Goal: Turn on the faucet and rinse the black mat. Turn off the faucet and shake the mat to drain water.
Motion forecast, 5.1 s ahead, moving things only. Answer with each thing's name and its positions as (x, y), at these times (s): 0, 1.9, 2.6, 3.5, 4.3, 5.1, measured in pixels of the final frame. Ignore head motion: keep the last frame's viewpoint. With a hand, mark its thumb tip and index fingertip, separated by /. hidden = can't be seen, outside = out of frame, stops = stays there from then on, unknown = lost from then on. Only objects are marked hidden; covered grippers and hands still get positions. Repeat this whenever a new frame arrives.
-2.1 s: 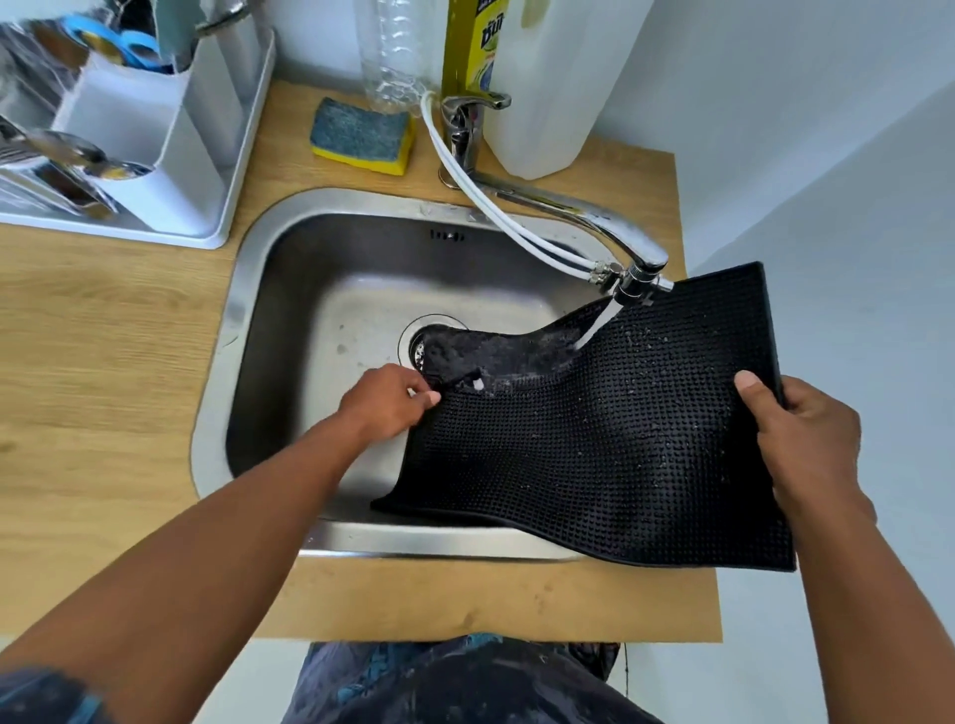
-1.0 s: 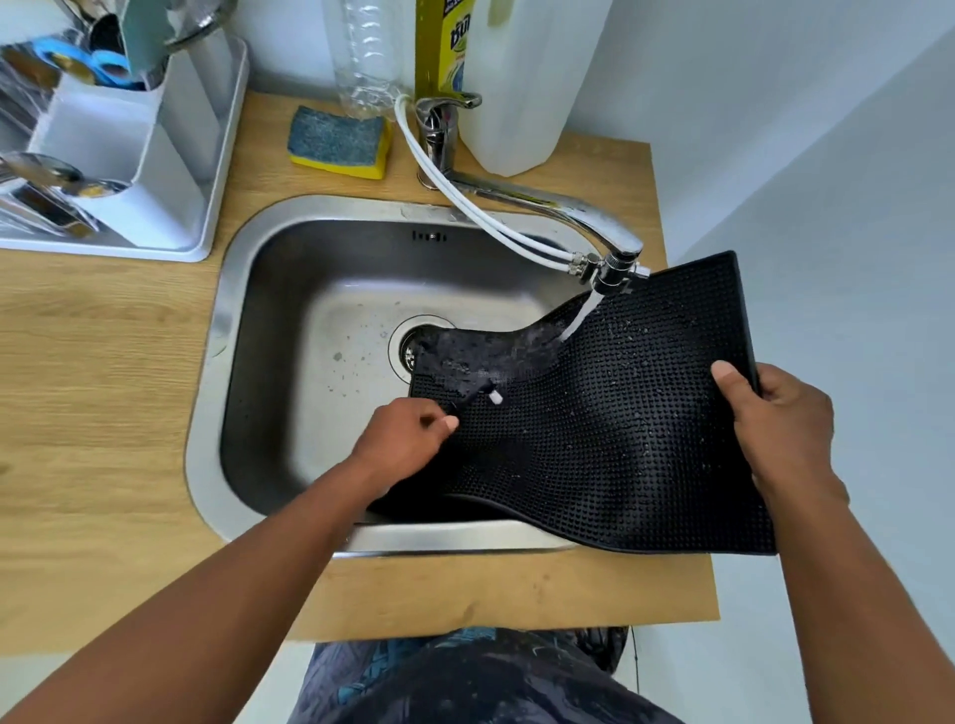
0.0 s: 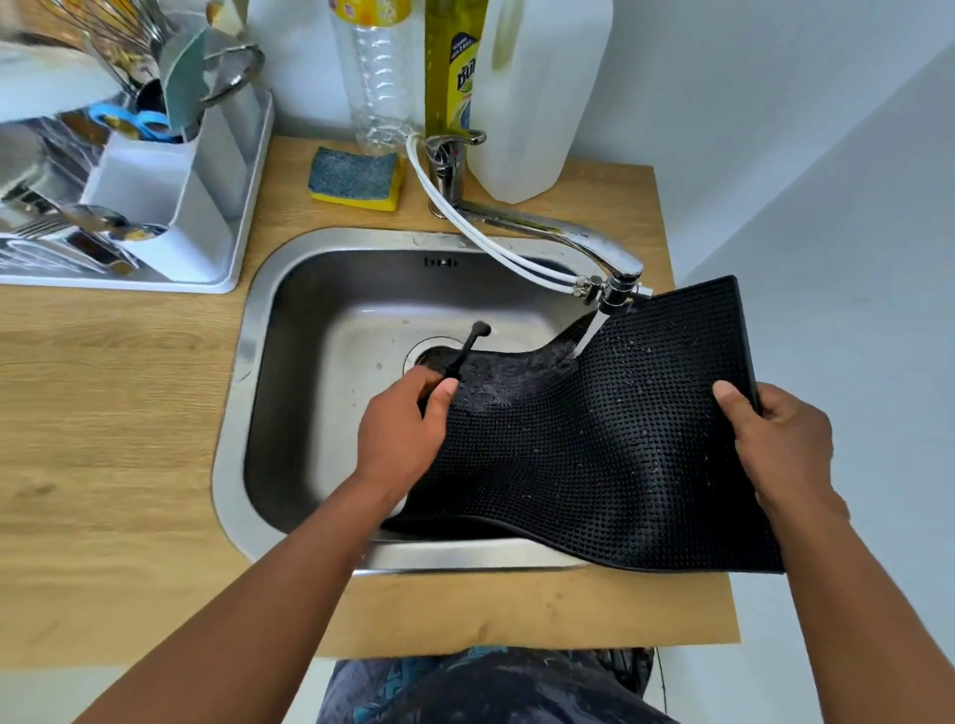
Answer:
black rubber mat: (597, 440) hidden (584, 439) (597, 441) (602, 466) (507, 470)
small black cleaning brush: (461, 357) hidden (143, 130) stops

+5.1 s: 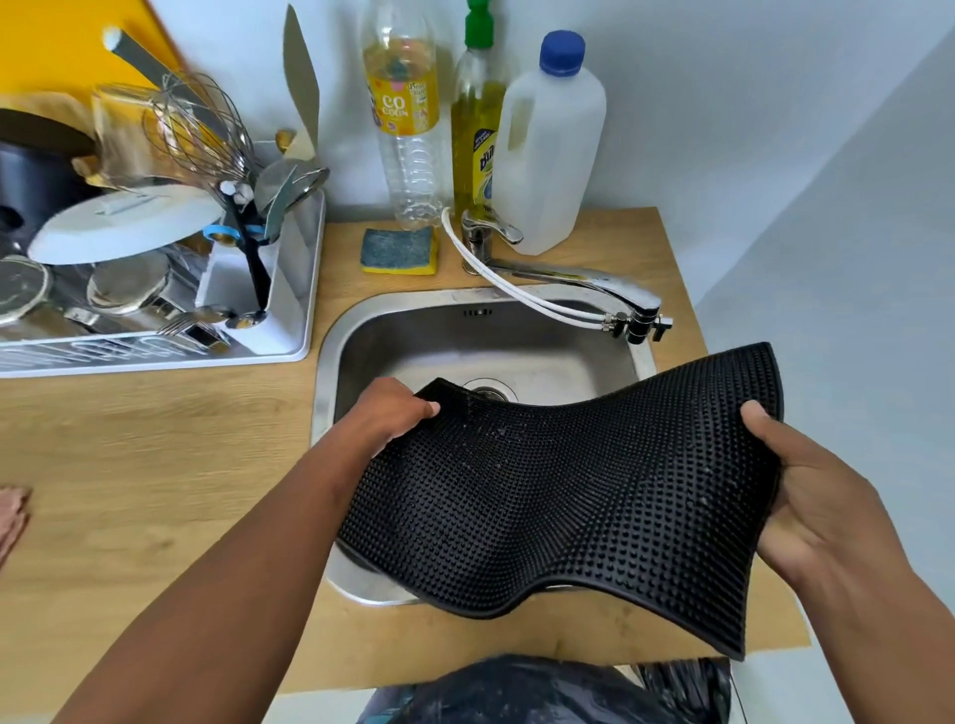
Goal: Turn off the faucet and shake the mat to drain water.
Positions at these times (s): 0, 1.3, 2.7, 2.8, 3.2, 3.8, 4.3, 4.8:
black rubber mat: (564, 493) (439, 355) (442, 295) (442, 293) (446, 285) (455, 289) (446, 300) (460, 332)
left hand: (438, 406)/(412, 418) (277, 313)/(283, 289) (224, 331)/(208, 309) (223, 328)/(208, 306) (224, 321)/(208, 296) (229, 322)/(209, 304) (213, 335)/(192, 321) (201, 297)/(190, 285)
right hand: (734, 410)/(713, 408) (603, 374)/(583, 374) (671, 331)/(658, 326) (670, 329)/(658, 323) (677, 323)/(669, 315) (684, 329)/(675, 320) (690, 339)/(682, 323) (696, 281)/(690, 267)

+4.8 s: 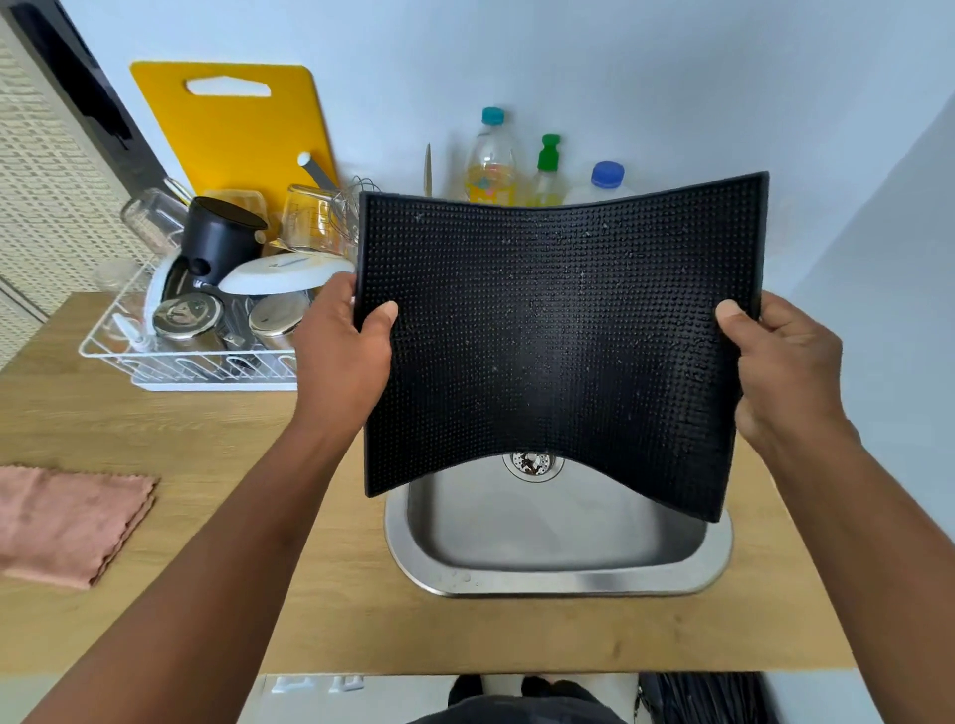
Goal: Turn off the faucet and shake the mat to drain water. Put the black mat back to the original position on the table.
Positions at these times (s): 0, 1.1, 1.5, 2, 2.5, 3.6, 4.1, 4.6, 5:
black rubber mat: (555, 331) (432, 456) outside hidden hidden hidden hidden hidden hidden
left hand: (385, 300)/(381, 291) (140, 486)/(146, 498) outside unknown
right hand: (719, 304)/(714, 292) (517, 265)/(521, 274) (152, 403)/(169, 410) outside unknown

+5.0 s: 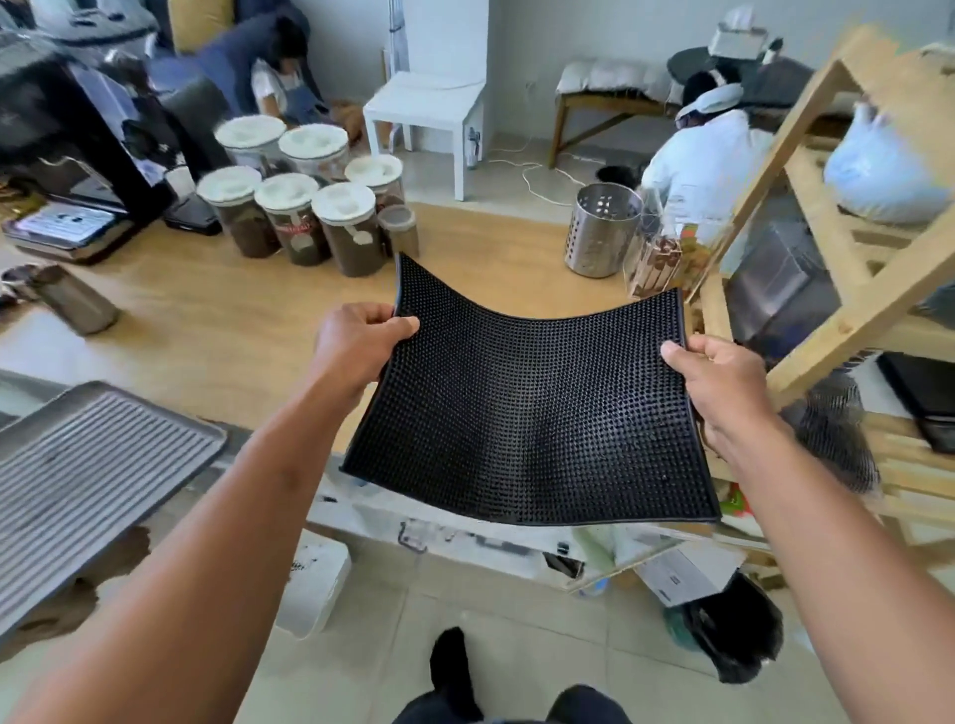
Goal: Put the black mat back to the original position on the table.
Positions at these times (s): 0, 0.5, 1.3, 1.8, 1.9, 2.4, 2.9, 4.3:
black rubber mat: (533, 413) (529, 384) (519, 389) (519, 389) (520, 390) (517, 396) stops
left hand: (416, 318)/(413, 328) (432, 310)/(427, 321) (379, 392)/(369, 376) (363, 408)/(360, 397) (361, 410)/(360, 396) (355, 417)/(354, 402) (358, 419)/(350, 409) (361, 430)/(345, 409)
right hand: (661, 346)/(662, 348) (649, 351)/(665, 355) (640, 445)/(666, 438) (646, 465)/(667, 452) (646, 468)/(668, 454) (650, 478)/(667, 462) (646, 480)/(668, 464) (641, 489)/(664, 482)

